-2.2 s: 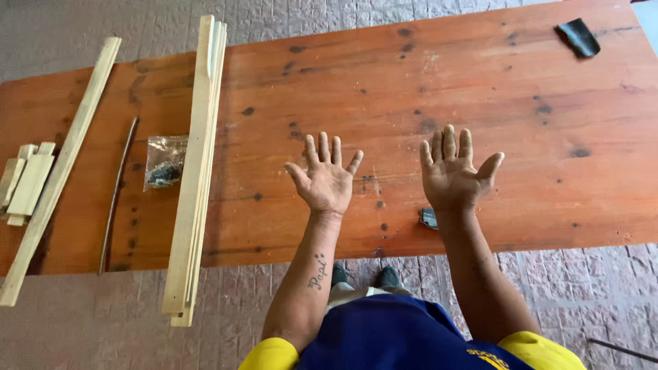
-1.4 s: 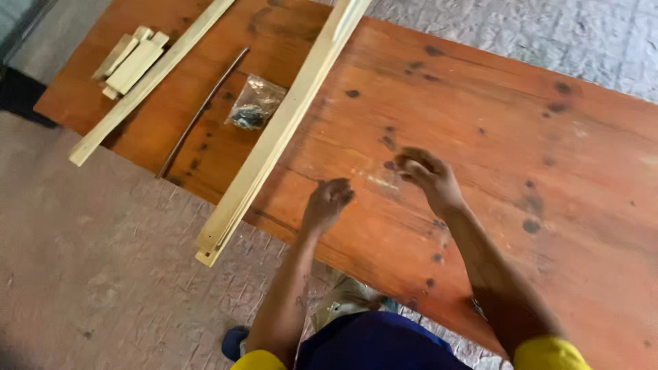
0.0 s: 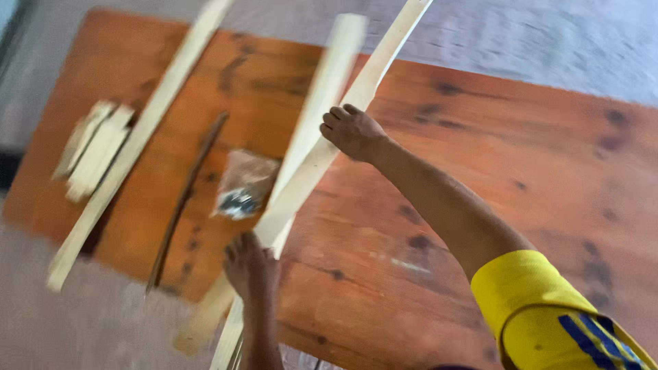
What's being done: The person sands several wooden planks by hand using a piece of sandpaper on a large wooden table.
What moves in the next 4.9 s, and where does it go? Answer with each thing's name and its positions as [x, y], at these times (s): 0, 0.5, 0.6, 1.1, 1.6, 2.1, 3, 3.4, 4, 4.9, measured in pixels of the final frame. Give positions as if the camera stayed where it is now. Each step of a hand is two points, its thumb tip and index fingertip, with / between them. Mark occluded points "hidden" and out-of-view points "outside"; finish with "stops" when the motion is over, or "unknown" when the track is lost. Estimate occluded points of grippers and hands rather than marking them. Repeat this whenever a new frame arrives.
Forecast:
long pale wooden plank: [314, 170] [564, 205] [591, 215] [613, 225] stops
long pale wooden plank: hidden [323, 138] [323, 138] [323, 138] [323, 138] [323, 138] [286, 180] [415, 174] [565, 254] [560, 252]
left hand: [268, 251]/[249, 239] [425, 201]/[438, 174] [449, 201]/[464, 174] [468, 206]/[482, 183] [472, 208]/[490, 184] [373, 220]/[368, 193] [248, 274]/[239, 266] [321, 240]/[314, 216] [450, 242]/[464, 220] [462, 240]/[479, 222]
right hand: [331, 131]/[332, 130] [575, 223]/[586, 196] [600, 237]/[612, 210] [617, 248]/[632, 222] [629, 250]/[638, 222] [520, 179]/[510, 151] [320, 136]/[298, 141] [462, 155]/[446, 144] [618, 286]/[625, 259] [622, 284]/[625, 250]

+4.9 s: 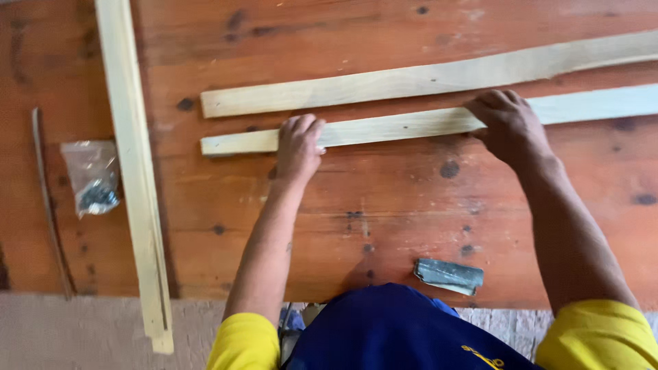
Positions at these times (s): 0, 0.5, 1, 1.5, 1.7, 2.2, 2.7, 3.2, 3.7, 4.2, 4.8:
long pale wooden plank: [424, 124] [413, 131] [448, 132] stops
long pale wooden plank: [132, 144] [132, 144] [132, 144] [140, 166] [140, 165] [142, 165] [147, 147] [262, 111] [394, 129] [465, 157] [469, 161]
left hand: [320, 150]/[323, 127] [317, 152]/[320, 132] [204, 208]/[177, 197] [165, 249]/[135, 251] [169, 248]/[133, 250] [166, 251]/[138, 254] [152, 246]/[122, 243] [197, 208]/[175, 192] [283, 183]/[265, 167] [324, 185]/[332, 164] [342, 190]/[343, 166]
right hand: [473, 137]/[467, 103] [476, 138]/[466, 107] [282, 96]/[252, 77] [152, 140]/[125, 148] [150, 140]/[123, 150] [151, 135]/[134, 147] [162, 125]/[135, 128] [288, 110]/[253, 92] [412, 145]/[397, 115] [462, 175]/[463, 146] [467, 184]/[468, 160]

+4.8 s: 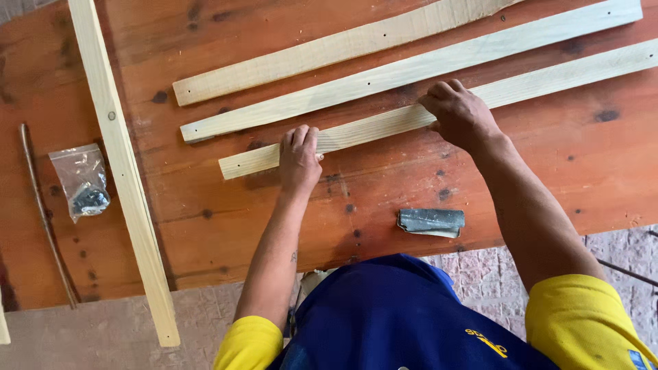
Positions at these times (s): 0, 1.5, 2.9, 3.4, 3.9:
long pale wooden plank: [432, 110] [439, 104] [406, 100] stops
long pale wooden plank: [121, 164] [121, 164] [130, 170] [140, 167] [138, 156]
left hand: [319, 159]/[315, 134] [305, 155]/[304, 132] [164, 232]/[131, 238] [155, 241]/[134, 237] [146, 240]/[123, 240]
right hand: [433, 131]/[429, 107] [420, 127]/[407, 97] [139, 129]/[113, 140] [138, 131]/[109, 144] [132, 106]/[115, 118]

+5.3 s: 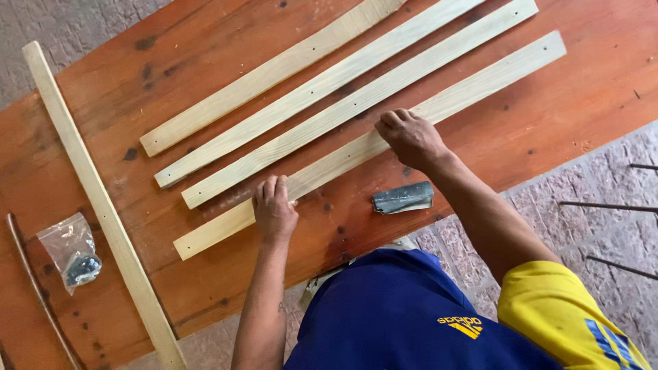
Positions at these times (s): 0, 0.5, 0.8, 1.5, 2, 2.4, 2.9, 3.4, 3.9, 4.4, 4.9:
long pale wooden plank: [103, 206] [103, 206] [103, 206] [103, 206] [103, 206] [103, 206] [112, 213] [123, 210] [100, 201] [255, 147] [377, 178]
left hand: [293, 204]/[282, 178] [290, 199]/[279, 174] [290, 197]/[280, 172] [294, 199]/[283, 174] [271, 203]/[264, 185] [214, 222]/[183, 208] [154, 273]/[120, 284] [147, 287]/[135, 290] [128, 289]/[100, 294] [195, 234]/[175, 216] [310, 230]/[302, 204]
right hand: [395, 146]/[385, 129] [387, 141]/[377, 126] [387, 142]/[376, 125] [390, 146]/[374, 124] [353, 148]/[338, 123] [234, 158]/[207, 141] [129, 175]/[122, 190] [121, 192]/[107, 206] [98, 185]/[99, 184] [287, 142]/[255, 123] [407, 182]/[400, 162]

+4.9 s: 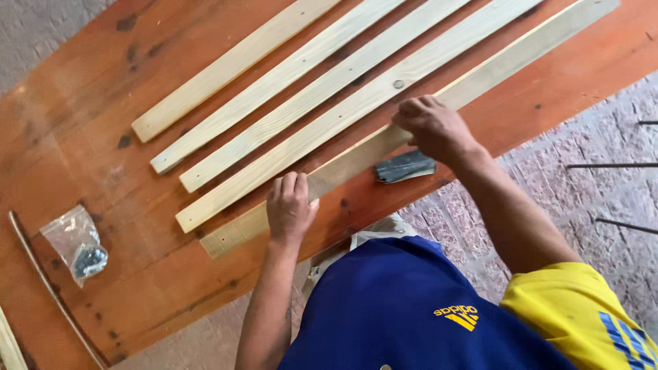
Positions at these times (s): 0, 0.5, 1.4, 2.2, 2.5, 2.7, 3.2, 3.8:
long pale wooden plank: [378, 144] [373, 144] [371, 144] [367, 147] [358, 151] [357, 151] [349, 155] [364, 149]
folded dark grey sandpaper: [405, 166] [405, 166] [405, 166] [392, 164] [295, 208] [225, 239] [207, 243] [276, 207]
left hand: [312, 203]/[302, 175] [306, 205]/[297, 180] [307, 205]/[297, 178] [290, 221]/[269, 200] [235, 257]/[210, 232] [232, 257]/[214, 232] [214, 254]/[208, 234] [219, 260]/[209, 235]
right hand: [410, 146]/[401, 125] [398, 149]/[388, 130] [398, 149]/[392, 131] [390, 172]/[386, 173] [293, 216]/[291, 221] [223, 249]/[223, 252] [198, 264]/[202, 262] [276, 219]/[268, 221]

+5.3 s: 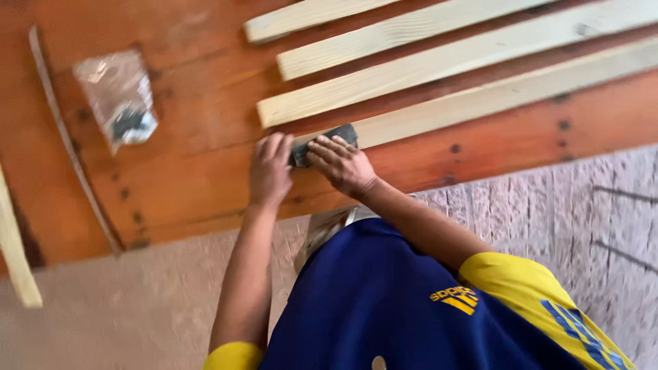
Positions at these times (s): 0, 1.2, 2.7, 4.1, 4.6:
folded dark grey sandpaper: [324, 145] [397, 121] [458, 117] [332, 141] [441, 116]
left hand: [287, 168]/[290, 137] [294, 170]/[292, 139] [278, 174]/[286, 140] [299, 152]/[307, 129] [297, 168]/[307, 135]
right hand: [317, 162]/[307, 157] [392, 132]/[375, 129] [447, 131]/[435, 124] [320, 160]/[311, 153] [433, 131]/[420, 127]

